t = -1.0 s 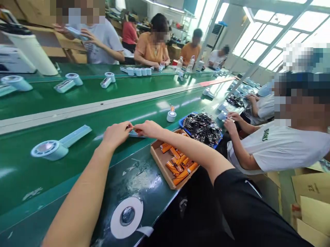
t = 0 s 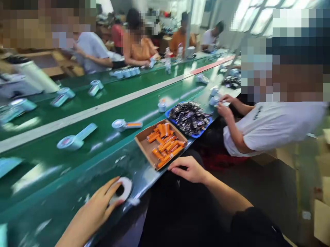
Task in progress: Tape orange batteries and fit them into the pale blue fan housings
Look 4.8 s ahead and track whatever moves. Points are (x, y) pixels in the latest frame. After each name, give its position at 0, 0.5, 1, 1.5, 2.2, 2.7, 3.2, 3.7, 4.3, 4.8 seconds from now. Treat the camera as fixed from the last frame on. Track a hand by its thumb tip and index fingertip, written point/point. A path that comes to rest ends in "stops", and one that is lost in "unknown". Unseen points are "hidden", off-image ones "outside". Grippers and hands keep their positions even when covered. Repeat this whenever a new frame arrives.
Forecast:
white tape roll: (121, 189) (128, 195) (118, 190) (141, 180) (150, 174) (165, 196) (129, 187) stops
orange battery: hidden hidden (160, 152) (149, 172) (155, 163) (191, 137) (178, 148) (146, 136) (122, 128) (120, 129)
pale blue fan housing: (76, 139) (76, 139) (76, 139) (76, 139) (76, 139) (76, 139) (104, 127) (112, 134) (118, 132) (115, 131)
left hand: (121, 198)/(126, 185) (126, 208)/(128, 198) (113, 203)/(122, 192) (134, 193)/(144, 185) (143, 185)/(150, 178) (154, 203)/(159, 197) (111, 129)/(109, 126) (114, 132)/(117, 132) (120, 126)/(122, 126) (120, 131)/(121, 129)
right hand: (173, 172)/(170, 172) (143, 223)/(145, 224) (164, 152)/(159, 149) (154, 170)/(152, 160) (157, 158)/(156, 153) (190, 141)/(192, 134) (182, 148)/(190, 140) unknown

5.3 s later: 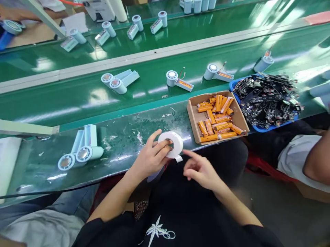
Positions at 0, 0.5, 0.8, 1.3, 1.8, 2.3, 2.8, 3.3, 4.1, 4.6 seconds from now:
white tape roll: (171, 145) (168, 138) (174, 141) (185, 148) (190, 155) (195, 148) (153, 138) stops
orange battery: hidden (207, 125) (216, 119) (206, 140) (208, 156) (225, 146) (266, 149) (216, 111) (168, 75) (169, 81)
pale blue fan housing: (124, 83) (124, 83) (124, 83) (124, 83) (124, 83) (124, 83) (124, 83) (152, 82) (158, 83) (163, 82)
left hand: (167, 151)/(170, 146) (161, 147)/(169, 143) (167, 150)/(177, 146) (178, 155)/(186, 154) (177, 159)/(183, 165) (189, 159)/(202, 156) (156, 131)/(158, 125) (149, 86)/(152, 87) (158, 83)/(159, 83) (162, 76)/(162, 77)
right hand: (185, 171)/(182, 161) (201, 127)/(199, 119) (215, 121)/(219, 115) (205, 146)/(201, 133) (207, 160)/(206, 161) (218, 148)/(221, 139) (252, 149)/(292, 143) unknown

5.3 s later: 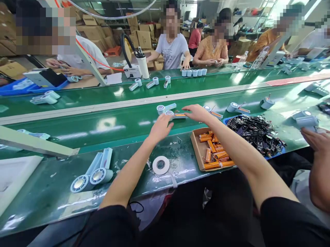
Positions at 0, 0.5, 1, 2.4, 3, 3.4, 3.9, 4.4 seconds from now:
white tape roll: (161, 165) (179, 164) (177, 158) hidden (186, 169) (185, 166) (186, 167) (195, 173)
orange battery: hidden hidden (211, 154) (201, 167) (202, 170) (202, 170) (205, 169) (215, 173)
pale blue fan housing: (174, 115) (184, 113) stops
left hand: (171, 125)/(172, 120) (176, 173)/(180, 168) (171, 168)/(178, 164) unknown
right hand: (185, 114)/(181, 111) (188, 193)/(186, 189) (208, 158)/(206, 156) (203, 164)/(201, 164) (201, 177)/(208, 170) (199, 176)/(202, 171) (204, 173)/(207, 169) (214, 171)/(210, 163)

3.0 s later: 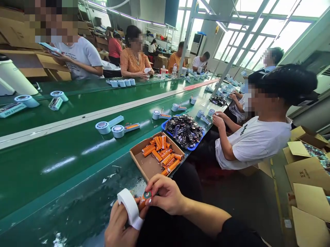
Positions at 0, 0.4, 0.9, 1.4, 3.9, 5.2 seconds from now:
white tape roll: (130, 208) (128, 204) (129, 205) (145, 202) (94, 208) (94, 208)
orange battery: (144, 200) (144, 200) (147, 197) (159, 192) (169, 150) (130, 138)
pale blue fan housing: (108, 125) (108, 125) (108, 125) (108, 125) (108, 142) (112, 143)
left hand: (143, 207)/(141, 200) (142, 207)/(140, 200) (141, 211)/(139, 198) (140, 214)/(147, 207) (104, 148)/(106, 147) (118, 137)/(118, 138)
right hand: (144, 211)/(152, 194) (142, 211)/(144, 202) (147, 202)/(149, 195) (157, 191)/(153, 183) (171, 150)/(171, 139) (126, 140)/(123, 138)

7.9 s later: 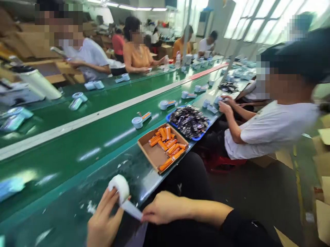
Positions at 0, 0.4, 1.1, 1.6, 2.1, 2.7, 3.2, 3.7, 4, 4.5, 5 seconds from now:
white tape roll: (119, 189) (122, 189) (127, 191) (140, 187) (140, 179) (126, 186) (118, 191) stops
orange battery: hidden (162, 146) (148, 146) (146, 178) (151, 176) (187, 141) (203, 162) (171, 127) (130, 131) stops
pale blue fan housing: outside outside outside outside outside outside (26, 182) (113, 137) (121, 138) (125, 133) (127, 132)
left hand: (123, 205)/(126, 195) (129, 197)/(127, 190) (128, 199)/(133, 191) (141, 197)/(147, 188) (134, 192)/(144, 183) (134, 196)/(136, 186) (57, 178)/(55, 176) (113, 143)/(117, 143) (125, 134)/(126, 134) (127, 131)/(127, 131) (130, 127)/(129, 127)
right hand: (142, 228)/(144, 223) (162, 151)/(159, 150) (156, 144)/(159, 137) (157, 179)/(153, 171) (151, 184)/(147, 171) (184, 147)/(188, 138) (204, 163)/(208, 154) (173, 131)/(180, 119) (132, 134)/(129, 129) (134, 135)/(129, 131) (133, 135)/(133, 132)

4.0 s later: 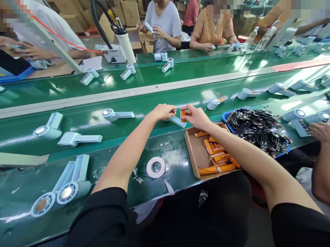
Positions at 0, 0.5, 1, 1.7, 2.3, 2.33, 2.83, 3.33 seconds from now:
white tape roll: (156, 167) (156, 167) (156, 167) (157, 169) (142, 181) (140, 182) (163, 182) (189, 191)
orange battery: (184, 115) (182, 114) (186, 117) (197, 123) stops
orange battery: hidden hidden hidden hidden hidden hidden (211, 163) (215, 186)
pale blue fan housing: (175, 119) (179, 116) (181, 115) (190, 124) stops
left hand: (173, 114)/(174, 114) (177, 112)/(176, 111) (181, 108)/(179, 108) (151, 181)/(153, 174) (144, 190)/(148, 184) (143, 191)/(148, 184) (159, 192)/(167, 186) (182, 197)/(193, 196)
right hand: (182, 117)/(180, 111) (181, 119)/(178, 113) (181, 119)/(181, 115) (198, 203)/(194, 190) (188, 224)/(185, 218) (193, 208)/(189, 201) (210, 166)/(200, 156) (216, 189)/(207, 169)

